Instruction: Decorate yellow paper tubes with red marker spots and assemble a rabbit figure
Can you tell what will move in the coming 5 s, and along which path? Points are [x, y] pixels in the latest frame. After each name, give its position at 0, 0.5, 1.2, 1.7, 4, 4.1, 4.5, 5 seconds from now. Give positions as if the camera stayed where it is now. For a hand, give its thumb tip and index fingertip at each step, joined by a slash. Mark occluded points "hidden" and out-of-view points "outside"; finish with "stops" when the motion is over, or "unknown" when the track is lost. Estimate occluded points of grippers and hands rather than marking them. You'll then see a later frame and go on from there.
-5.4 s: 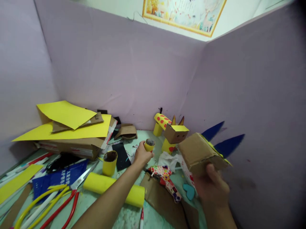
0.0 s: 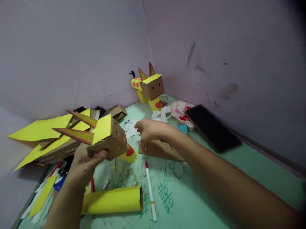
cardboard rabbit head with pointed ears: [91, 135] [71, 132] [65, 134] [67, 134] [85, 176] stops
floral hot glue gun: [157, 131] [157, 131] [157, 131] [155, 130] [151, 122] [150, 123] [149, 131] [151, 137]
right hand: [141, 145]/[134, 133] [133, 141]/[129, 128] [170, 122]/[169, 122] [159, 137]/[159, 135] [146, 136]/[152, 135] [146, 137]/[153, 137] [143, 148]/[144, 142] [146, 153]/[141, 144]

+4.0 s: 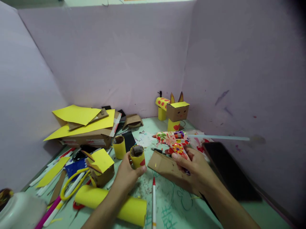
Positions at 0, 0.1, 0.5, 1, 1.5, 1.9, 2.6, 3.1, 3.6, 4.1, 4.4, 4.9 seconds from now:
short yellow tube with a red heart: hidden [138, 158] [140, 160] [142, 162] [141, 164] [141, 165] [142, 163] [139, 166] [140, 166] [143, 166] [146, 166] [140, 162]
floral hot glue gun: [174, 142] [173, 142] [167, 149] [167, 156] [162, 163] [163, 164] [168, 155] [171, 145] [173, 144] [170, 145] [164, 149] [173, 145]
right hand: [171, 154]/[175, 154] [171, 154]/[174, 157] [165, 162]/[164, 158] [166, 169]/[161, 159] [162, 177]/[162, 175] [163, 176]/[164, 180] [166, 167]/[164, 163] [169, 158]/[166, 151] [169, 157]/[167, 150] [168, 159]/[166, 157] [162, 165]/[157, 157] [168, 160]/[167, 153]

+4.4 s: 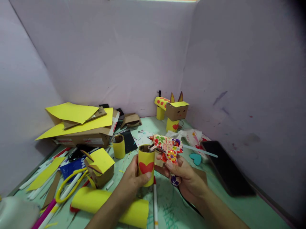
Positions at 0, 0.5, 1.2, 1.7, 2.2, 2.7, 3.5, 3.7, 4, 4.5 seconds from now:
short yellow tube with a red heart: [146, 165] [141, 162] [141, 164] [142, 164] [142, 164] [143, 164] [143, 163] [143, 163] [141, 162] [140, 160]
floral hot glue gun: [167, 148] [176, 143] [169, 160] [169, 161] [168, 160] [169, 157] [171, 154] stops
left hand: [153, 173]/[151, 154] [148, 175]/[145, 158] [145, 177]/[149, 156] [145, 177]/[149, 156] [142, 176]/[147, 157] [141, 175]/[146, 157] [142, 172]/[143, 154] [142, 172]/[143, 154] [141, 172]/[142, 154] [141, 170]/[140, 153]
right hand: [166, 163]/[160, 156] [171, 158]/[169, 151] [169, 172]/[167, 170] [168, 173]/[169, 175] [168, 172]/[168, 171] [168, 171]/[165, 164] [170, 165]/[166, 162] [171, 164]/[167, 160] [172, 164]/[171, 163] [171, 165]/[169, 162]

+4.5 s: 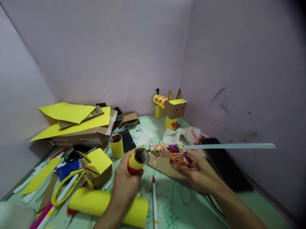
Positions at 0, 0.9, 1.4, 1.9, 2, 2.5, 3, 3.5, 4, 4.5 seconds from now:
right hand: [170, 164]/[168, 161] [170, 164]/[167, 161] [170, 166]/[168, 163] [170, 168]/[172, 168] [169, 169]/[169, 167] [170, 169]/[169, 170] [173, 168]/[169, 155] [169, 166]/[166, 161] [169, 168]/[165, 163] [169, 170]/[169, 170]

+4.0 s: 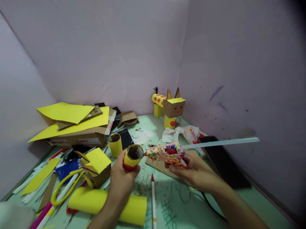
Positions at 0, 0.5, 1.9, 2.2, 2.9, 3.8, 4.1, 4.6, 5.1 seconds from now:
short yellow tube with a red heart: [133, 157] [134, 157] [136, 159] [136, 158] [137, 159] [137, 161] stops
floral hot glue gun: [168, 154] [167, 156] hidden [165, 160] hidden [166, 160] [167, 161] [168, 162] [168, 154]
left hand: [138, 165]/[133, 150] [138, 165]/[134, 150] [139, 166]/[137, 150] [139, 166]/[137, 150] [137, 167]/[137, 151] [136, 166]/[138, 152] stops
right hand: [167, 166]/[163, 162] [167, 168]/[167, 168] unknown

